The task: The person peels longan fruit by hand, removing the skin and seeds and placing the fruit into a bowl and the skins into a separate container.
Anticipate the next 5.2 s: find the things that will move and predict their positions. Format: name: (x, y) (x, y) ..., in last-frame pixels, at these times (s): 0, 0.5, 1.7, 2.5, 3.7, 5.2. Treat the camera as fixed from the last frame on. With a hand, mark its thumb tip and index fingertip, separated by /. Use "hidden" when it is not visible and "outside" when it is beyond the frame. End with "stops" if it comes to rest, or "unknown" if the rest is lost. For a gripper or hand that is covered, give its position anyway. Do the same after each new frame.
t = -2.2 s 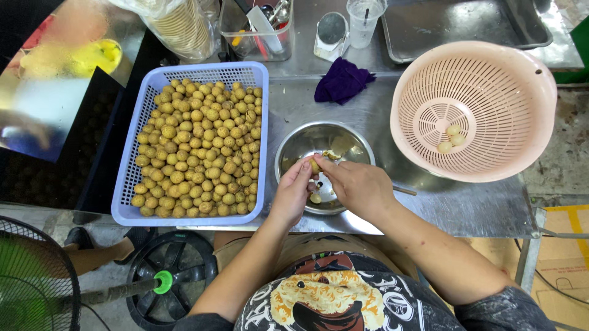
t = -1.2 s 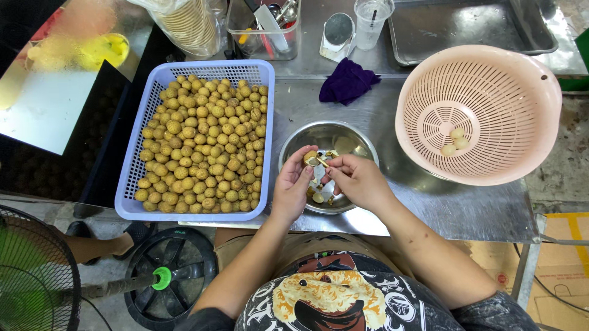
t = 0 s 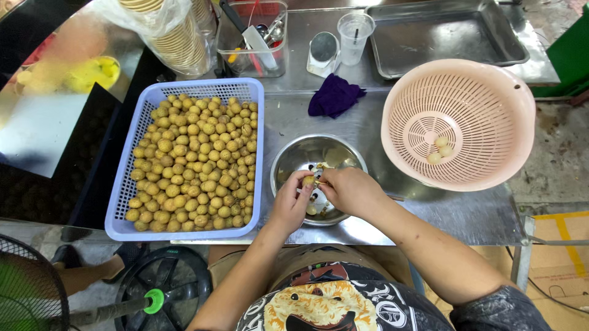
thin metal pitting knife: (357, 189) (351, 194) (347, 194) (348, 189) (326, 166) (321, 176)
longan fruit: (308, 181) (305, 185) (304, 192) (300, 187) (307, 174) (309, 183)
left hand: (306, 182)/(310, 178) (308, 186)/(307, 183) (300, 177)/(308, 199) (296, 169)/(298, 192) (308, 182)/(311, 172) (310, 183)/(309, 172)
right hand: (321, 185)/(326, 183) (315, 190)/(322, 190) (319, 197)/(321, 192) (320, 195)/(313, 185) (317, 174)/(314, 168) (316, 190)/(313, 169)

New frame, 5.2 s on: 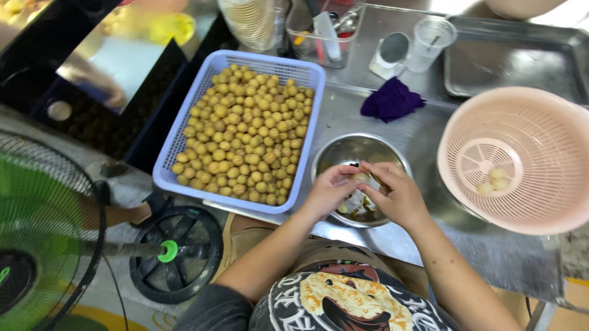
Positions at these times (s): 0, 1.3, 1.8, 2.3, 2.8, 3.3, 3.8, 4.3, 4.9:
thin metal pitting knife: (372, 175) (513, 149) (377, 186) (372, 178) (391, 184) (367, 166) (367, 184) (380, 191) (365, 172)
longan fruit: (361, 178) hidden (505, 160) stops
longan fruit: hidden hidden (314, 139) (335, 168) (341, 170) (333, 190) (344, 164) (335, 165) (341, 157)
left hand: (355, 180)/(356, 169) (305, 130)/(305, 116) (317, 150)/(319, 131) (326, 162)/(340, 163) (335, 167)/(345, 164) (334, 175)/(340, 196) (339, 169)/(344, 155) (337, 173)/(334, 159) (333, 165)/(340, 148)
right hand: (364, 188)/(365, 166) (497, 141)/(501, 138) (377, 190)/(367, 176) (358, 184)/(341, 155) (356, 179)/(346, 160) (364, 169)/(359, 155) (364, 189)/(371, 169) (357, 182)/(357, 183) (370, 183)/(367, 171)

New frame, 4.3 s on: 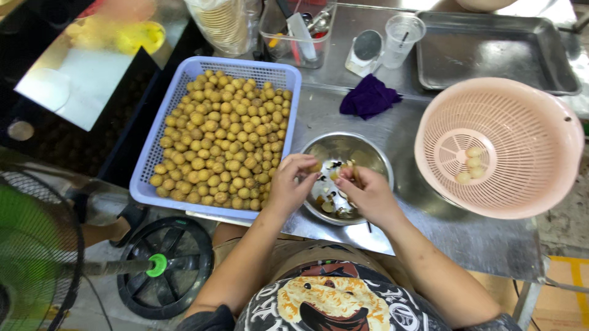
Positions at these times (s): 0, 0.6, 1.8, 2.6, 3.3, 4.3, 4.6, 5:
thin metal pitting knife: (360, 188) (343, 170) (340, 178) (371, 200) (375, 197) (345, 185) (352, 171) (355, 171)
longan fruit: (314, 166) (315, 159) (326, 173) (321, 181) (319, 189) (323, 178) (334, 176) (339, 174)
left hand: (317, 174)/(313, 160) (311, 166)/(317, 149) (324, 177)/(326, 164) (319, 166)/(315, 181) (324, 170)/(323, 197) (315, 169)/(327, 185) (328, 184)/(330, 169) (333, 185)/(337, 166)
right hand: (336, 182)/(337, 182) (350, 181)/(345, 169) (336, 187)/(334, 176) (338, 198)/(338, 192) (336, 196)/(337, 191) (345, 181)/(339, 188) (346, 179)/(346, 170) (344, 173)/(340, 170)

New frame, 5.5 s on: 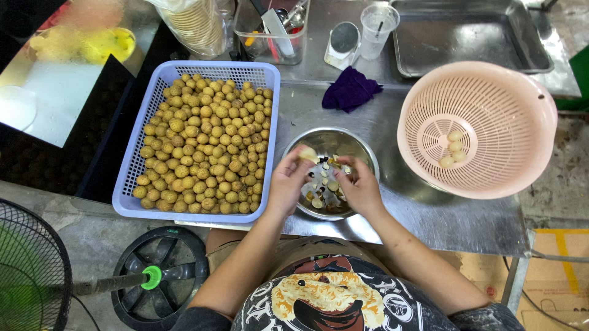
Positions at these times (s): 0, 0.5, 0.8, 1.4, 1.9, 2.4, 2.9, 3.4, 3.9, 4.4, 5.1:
thin metal pitting knife: (352, 175) (359, 171) (384, 162) (422, 139) (321, 169) (341, 156) (348, 159) (368, 169) (337, 162) (342, 158) (339, 156)
longan fruit: (308, 154) (327, 188) (344, 177) (417, 134) (443, 142) stops
longan fruit: hidden hidden hidden hidden (258, 149) (313, 147) (320, 149) (320, 152) (322, 162) (324, 158) (329, 170)
left hand: (300, 158)/(299, 145) (339, 197)/(334, 179) (352, 191)/(336, 175) (232, 179)/(239, 159) (246, 151)/(255, 136) (308, 148)/(320, 139) (316, 150)/(327, 141) (315, 150)/(326, 148) (318, 159)/(327, 164) (316, 161)/(327, 151) (322, 172)/(328, 165)
right hand: (335, 174)/(338, 160) (347, 182)/(341, 173) (366, 173)/(366, 165) (411, 142)/(421, 135) (321, 174)/(310, 158) (335, 169)/(320, 140) (340, 167)/(324, 143) (332, 161)/(324, 145) (333, 173)/(329, 154) (334, 165)/(333, 146) (335, 153)/(333, 154)

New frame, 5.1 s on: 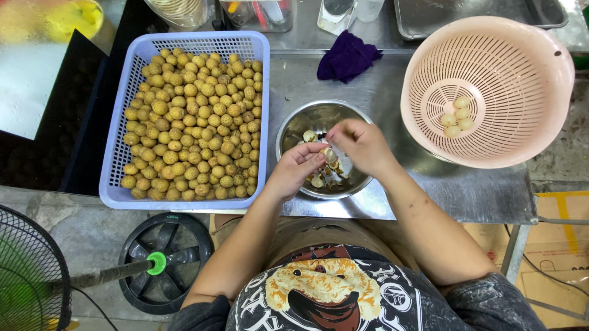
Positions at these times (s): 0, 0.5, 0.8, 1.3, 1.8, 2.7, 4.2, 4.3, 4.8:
thin metal pitting knife: (339, 140) (331, 149) (331, 148) (367, 168) (370, 170) (353, 168) (327, 157) (335, 154) (333, 154)
longan fruit: (329, 154) (312, 135) (314, 137) (317, 146) (320, 159) (316, 162) stops
left hand: (321, 158)/(328, 149) (307, 144)/(307, 126) (312, 146)/(311, 128) (314, 151)/(317, 142) (319, 159)/(321, 156) (312, 148)/(309, 172) (307, 147)/(312, 168) (305, 146)/(312, 172) (305, 148)/(319, 160)
right hand: (334, 137)/(332, 138) (337, 156)/(330, 146) (334, 153)/(328, 143) (333, 161)/(334, 155) (332, 165)/(333, 164) (333, 167)/(328, 158) (321, 165)/(318, 156) (322, 160)/(322, 153) (322, 160)/(319, 152)

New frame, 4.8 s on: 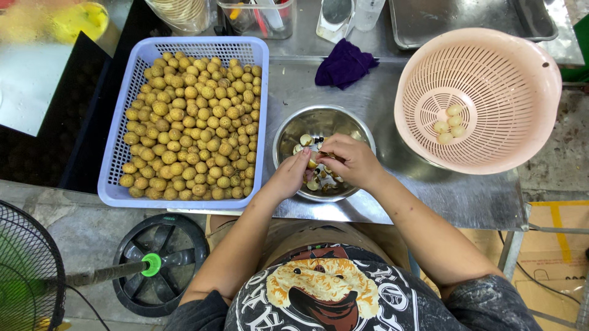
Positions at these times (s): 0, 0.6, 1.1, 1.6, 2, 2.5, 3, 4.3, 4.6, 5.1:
thin metal pitting knife: (333, 156) (344, 149) (355, 146) (339, 154) (338, 148) (343, 153) (432, 115) (465, 120) (471, 113) (353, 167)
longan fruit: (313, 163) (319, 154) (297, 133) (316, 143) (309, 135) (324, 152) (407, 116) hidden hidden (460, 117)
left hand: (306, 150)/(319, 162) (312, 159)/(322, 146) (293, 140)/(295, 125) (312, 151)/(312, 135) (302, 143)/(301, 130) (311, 156)/(319, 146) (311, 168)/(304, 143) (309, 184)/(308, 168) (214, 166)/(213, 151) (231, 153)/(222, 139)
right hand: (322, 162)/(319, 154) (328, 156)/(326, 152) (338, 149)/(338, 151) (319, 150)/(323, 142) (322, 155)/(325, 149) (330, 158)/(328, 143) (418, 116)/(414, 105) (449, 133)/(460, 127) (452, 120)/(460, 119) (338, 170)/(341, 161)

